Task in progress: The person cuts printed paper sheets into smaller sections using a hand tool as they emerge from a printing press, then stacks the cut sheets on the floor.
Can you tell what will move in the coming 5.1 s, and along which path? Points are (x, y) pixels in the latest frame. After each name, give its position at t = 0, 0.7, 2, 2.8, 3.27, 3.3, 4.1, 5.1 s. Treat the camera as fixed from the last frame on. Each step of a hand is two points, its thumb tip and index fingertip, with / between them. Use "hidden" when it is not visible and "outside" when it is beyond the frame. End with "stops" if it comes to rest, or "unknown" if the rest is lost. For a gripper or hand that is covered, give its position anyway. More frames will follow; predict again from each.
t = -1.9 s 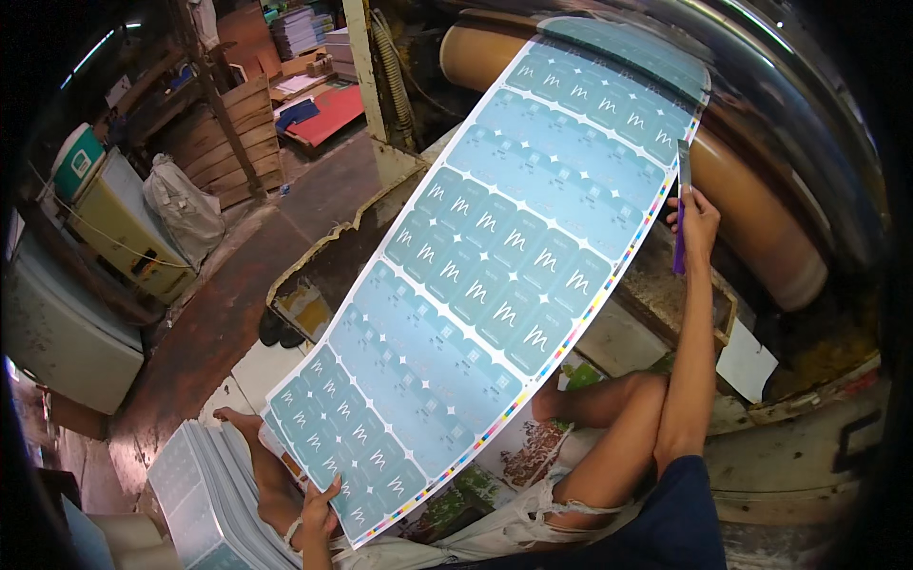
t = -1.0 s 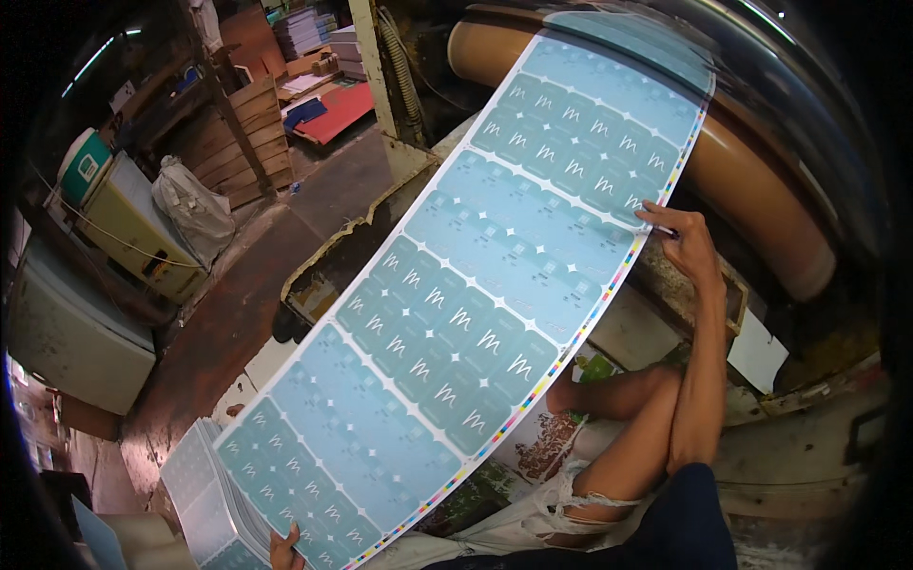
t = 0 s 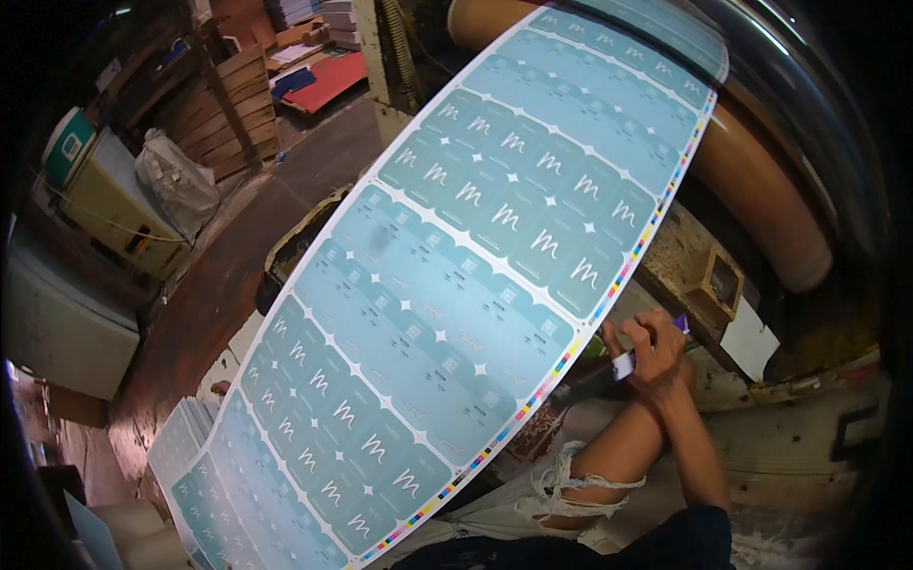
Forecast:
purple-handled knife: (623, 366) (544, 261) (479, 381) (705, 130) (699, 117) (693, 124) (598, 182) (500, 284)
teal printed sheet: (307, 477) (344, 364) (262, 333) hidden hidden hidden hidden hidden
teal printed sheet: (556, 135) (485, 108) (504, 76) (494, 237) (461, 277) (454, 285) (374, 346) (377, 328)
teal printed sheet: hidden hidden hidden (622, 31) (628, 21) (625, 29) (600, 95) (578, 114)
left hand: (247, 535)/(242, 526) (253, 471)/(248, 462) (168, 253)/(132, 252) (354, 441)/(341, 423) (327, 475)/(314, 462) (326, 477)/(313, 465) (281, 456)/(273, 448) (361, 455)/(292, 435)
right hand: (612, 324)/(623, 315) (578, 271)/(548, 244) (510, 374)/(458, 348) (708, 113)/(699, 115) (708, 118)/(688, 77) (706, 122)/(682, 83) (601, 204)/(597, 194) (529, 302)/(535, 284)

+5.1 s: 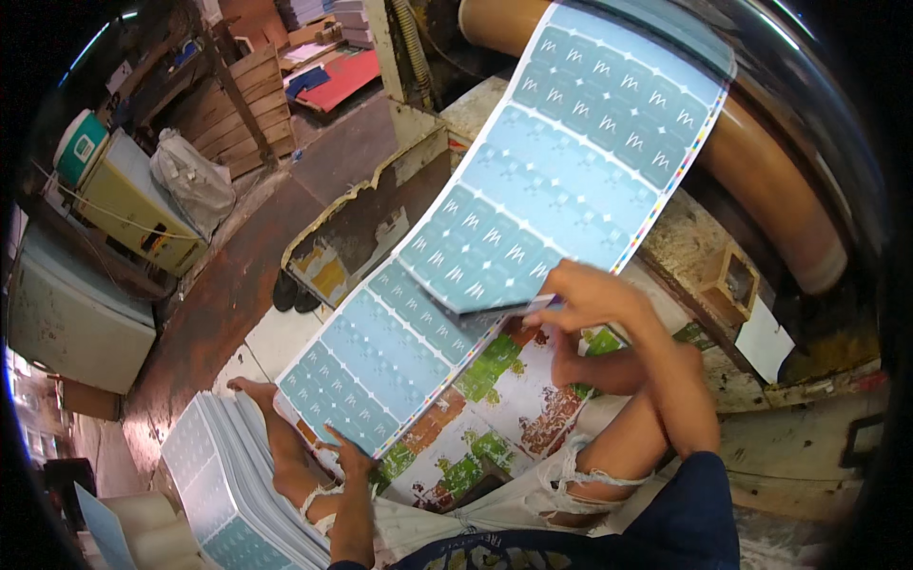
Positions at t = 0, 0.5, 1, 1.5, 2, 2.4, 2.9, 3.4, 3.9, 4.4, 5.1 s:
purple-handled knife: (514, 306) (490, 358) (678, 162) (722, 145) (697, 156) (696, 118) (633, 226) (619, 229) (523, 316) (503, 329) (617, 184)
teal printed sheet: (585, 154) (578, 175) (555, 202) (538, 224) (513, 256) (510, 274) (387, 386) (397, 339) (368, 350) stops
teal printed sheet: hidden hidden hidden (656, 51) (639, 66) (657, 50) (585, 131) (584, 121) (541, 216) (528, 197) (541, 193)
left hand: (388, 447)/(325, 429) (468, 338)/(476, 334) (449, 376)/(431, 360) (425, 397)/(409, 378) (399, 422)/(375, 403) (386, 445)/(369, 434) (287, 503)/(278, 495) (312, 434)/(309, 428) (354, 417)/(335, 400) (389, 536)/(289, 528) (444, 374)/(428, 354)
right hand: (536, 322)/(543, 306) (529, 363)/(530, 352) (676, 167)/(670, 162) (722, 129)/(718, 130) (691, 150)/(686, 151) (713, 136)/(700, 101) (641, 234)/(626, 219) (616, 235)/(612, 229) (522, 325)/(529, 320) (513, 338)/(517, 332) (618, 179)/(606, 178)

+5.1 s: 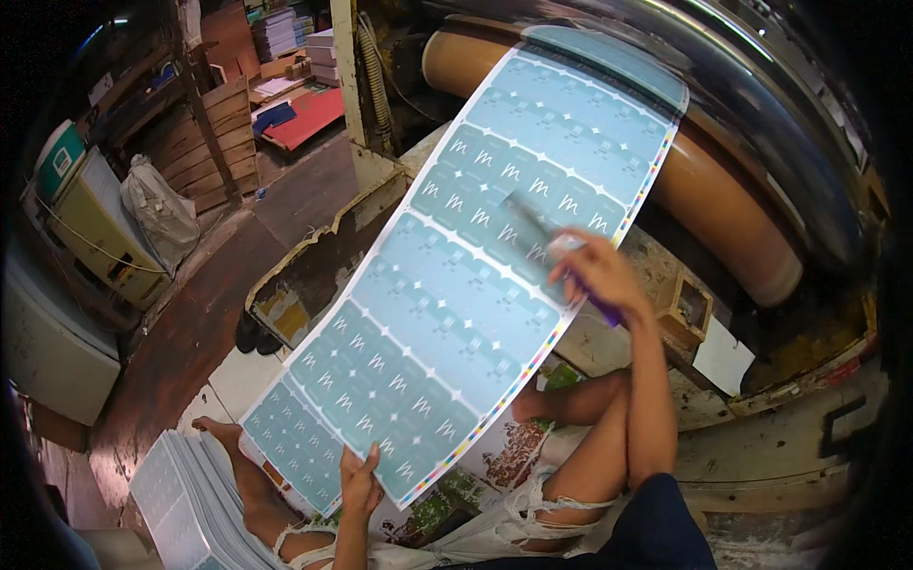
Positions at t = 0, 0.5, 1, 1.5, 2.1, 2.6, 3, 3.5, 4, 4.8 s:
purple-handled knife: (562, 256) (662, 187) (628, 203) (603, 226) (575, 218) (556, 249) (588, 331) (566, 409) (714, 205) (687, 207)
teal printed sheet: (482, 259) (481, 270) (430, 330) (346, 400) (351, 367) (388, 342) (535, 389) (535, 389) (535, 389) hidden
teal printed sheet: hidden (608, 85) (593, 119) (564, 145) (573, 84) (638, 93) (707, 132) (716, 219) (647, 228) (533, 278)
left hand: (379, 449)/(364, 426) (353, 468)/(340, 445) (319, 510)/(303, 491) (253, 536)/(245, 525) (269, 480)/(250, 481) (341, 493)/(281, 456) (451, 369)/(442, 361) (483, 364)/(465, 348) (449, 416)/(423, 397) (386, 480)/(371, 465)
right hand: (563, 252)/(550, 249) (665, 170)/(657, 171) (649, 218)/(637, 178) (621, 250)/(610, 233) (588, 236)/(590, 238) (565, 256)/(571, 250) (587, 335)/(586, 335) (571, 412)/(567, 411) (723, 189)/(714, 186) (694, 190)/(687, 189)

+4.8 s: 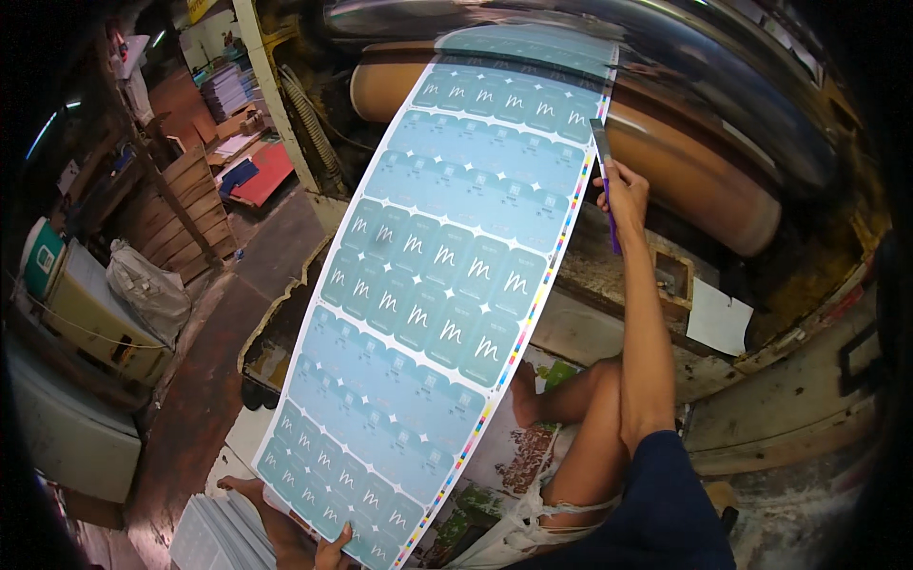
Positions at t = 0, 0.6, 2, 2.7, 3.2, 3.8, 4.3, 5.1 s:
purple-handled knife: (606, 182) (571, 181) (369, 438) (346, 515) (343, 432) (538, 306) (538, 251) (513, 218)
teal printed sheet: (407, 342) (399, 378) (316, 476) (209, 561) (209, 561) (209, 561) hidden hidden
teal printed sheet: (511, 97) (517, 107) (274, 435) (177, 559) (255, 455) (293, 446) (297, 449) (328, 454)
left hand: (347, 527)/(340, 514) (334, 543)/(322, 534) (344, 554)/(291, 536) (329, 501)/(347, 481) (334, 506)/(332, 491) (307, 539)/(301, 524) (303, 553)/(298, 538) outside/(294, 564)
right hand: (607, 158)/(603, 158) (602, 189)/(580, 148) (384, 458)/(398, 449) (370, 518)/(365, 504) (356, 453)/(378, 447) (546, 278)/(536, 272) (536, 232)/(534, 222) (522, 238)/(513, 224)

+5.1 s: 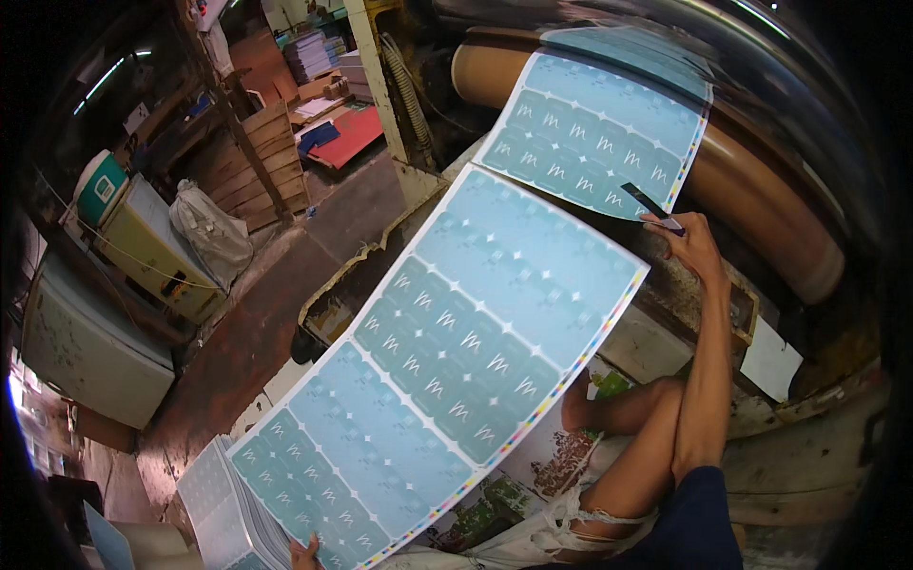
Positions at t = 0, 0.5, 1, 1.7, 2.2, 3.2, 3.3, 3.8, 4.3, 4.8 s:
purple-handled knife: (653, 209) (635, 224) (608, 235) (497, 406) (549, 353) (723, 160) (723, 170) (725, 136) (655, 208) (626, 201)
teal printed sheet: (417, 399) (406, 390) (411, 376) (334, 404) (334, 404) (334, 404) (334, 404) hidden hidden hidden
teal printed sheet: (599, 138) (624, 139) (618, 136) hidden (637, 0) (540, 217) (520, 243) (484, 283) (405, 406) (406, 390)
teal printed sheet: hidden hidden hidden hidden hidden (625, 55) (628, 62) (619, 77) (608, 137) (614, 122)
left hand: (316, 538)/(303, 526) (311, 498)/(297, 484) (362, 501)/(305, 476) (433, 462)/(421, 450) (474, 395)/(464, 381) (374, 486)/(370, 470) (358, 501)/(354, 483) (329, 527)/(325, 510) (294, 550)/(286, 542) (306, 506)/(292, 494)
right hand: (658, 227)/(652, 214) (639, 244)/(639, 241) (617, 258)/(625, 257) (534, 403)/(531, 383) (575, 351)/(559, 339) (725, 144)/(714, 150) (725, 153)/(714, 157) (724, 143)/(720, 117) (683, 229)/(659, 207) (646, 223)/(635, 215)

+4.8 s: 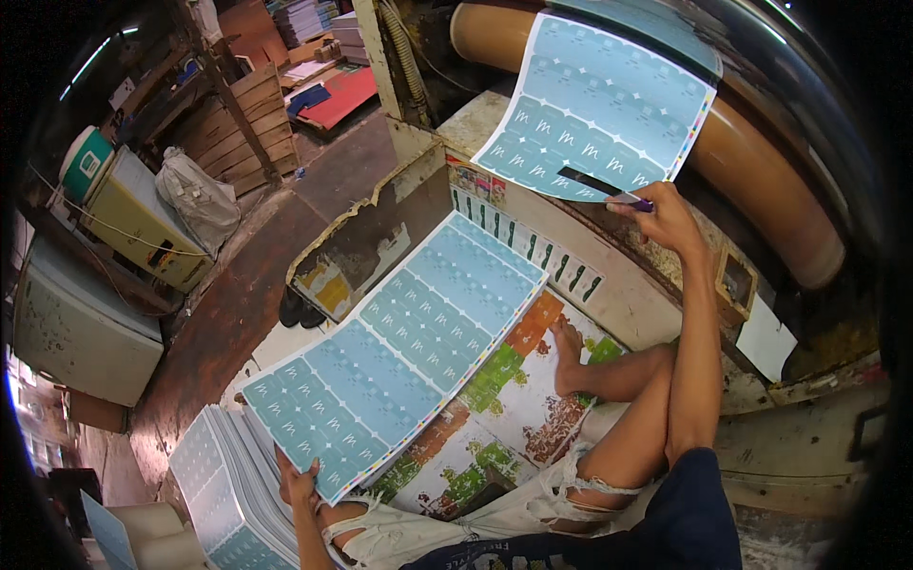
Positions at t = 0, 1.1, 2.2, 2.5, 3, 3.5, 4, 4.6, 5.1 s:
purple-handled knife: (606, 190) (503, 356) (519, 325) (613, 135) (709, 159) (686, 143) (587, 252) (579, 252) (459, 341)
teal printed sheet: (399, 356) (313, 376) (313, 376) (313, 376) (313, 376) hidden hidden hidden hidden
teal printed sheet: (599, 111) (587, 145) (551, 208) (506, 243) (482, 274) (456, 320) (376, 386) (388, 368) (385, 364)
teal printed sheet: hidden hidden hidden (623, 38) (632, 58) (635, 60) (551, 186) (573, 167) (486, 255)
left hand: (314, 463)/(302, 452) (421, 397)/(395, 381) (448, 417)/(443, 400) (412, 441)/(403, 422) (368, 469)/(365, 454) (340, 503)/(332, 483) (303, 503)/(298, 502) (308, 466)/(290, 449) (339, 466)/(301, 459)
right hand: (625, 212)/(614, 203) (549, 339)/(555, 329) (720, 552)/(538, 272) (628, 144)/(615, 129) (716, 144)/(707, 147) (709, 173)/(693, 116) (611, 272)/(592, 251) (599, 273)/(580, 255) (476, 355)/(482, 349)

